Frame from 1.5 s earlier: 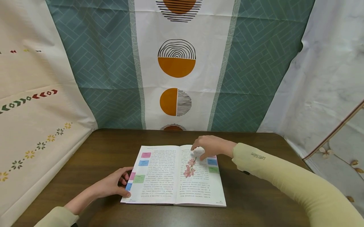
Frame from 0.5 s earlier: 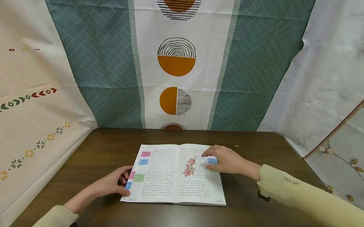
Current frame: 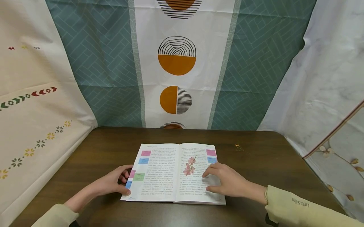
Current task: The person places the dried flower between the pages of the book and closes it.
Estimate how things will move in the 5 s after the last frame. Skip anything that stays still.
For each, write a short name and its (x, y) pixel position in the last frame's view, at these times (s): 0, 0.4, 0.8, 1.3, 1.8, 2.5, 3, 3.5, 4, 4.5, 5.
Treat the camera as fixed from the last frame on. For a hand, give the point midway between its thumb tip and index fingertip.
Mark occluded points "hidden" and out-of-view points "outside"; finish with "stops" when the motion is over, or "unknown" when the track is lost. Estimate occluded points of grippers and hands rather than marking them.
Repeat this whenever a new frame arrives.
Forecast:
right hand: (203, 185) (202, 197) (204, 198) (205, 198) (208, 192) (215, 180) (215, 168) (211, 155) (199, 141) (184, 134) (166, 135)

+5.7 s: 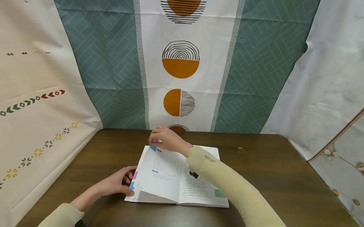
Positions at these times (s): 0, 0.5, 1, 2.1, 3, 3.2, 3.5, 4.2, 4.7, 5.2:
right hand: (149, 146) (143, 152) (141, 158) (141, 161) (155, 152) (165, 146) (178, 136) (224, 126) (245, 138) (252, 150)

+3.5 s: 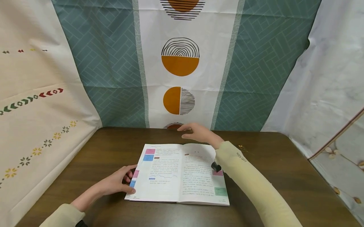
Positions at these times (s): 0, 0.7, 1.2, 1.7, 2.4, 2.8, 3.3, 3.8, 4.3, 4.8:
right hand: (178, 135) (224, 125) (246, 136) (252, 148) (252, 155) (253, 153) (252, 153) (252, 152) (253, 152) (250, 148)

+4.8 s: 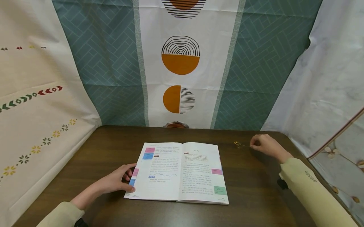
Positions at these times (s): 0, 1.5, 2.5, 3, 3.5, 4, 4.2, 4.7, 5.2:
yellow dried flower sprig: (239, 144) (198, 160) (194, 165) (193, 171) stops
right hand: (250, 147) (209, 155) (205, 161) (202, 162) (202, 162) (207, 164) (213, 167) (221, 181) (221, 187)

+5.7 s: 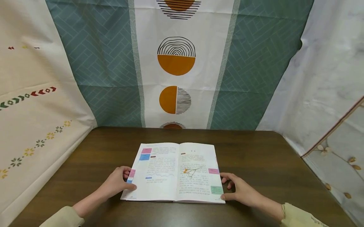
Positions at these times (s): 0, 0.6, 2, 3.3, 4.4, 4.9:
illustrated paperback book: (176, 173) (175, 173) (178, 169) (194, 170) (198, 172) (199, 175)
left hand: (132, 180) (131, 175) (148, 152) (179, 134) (212, 149) (214, 157)

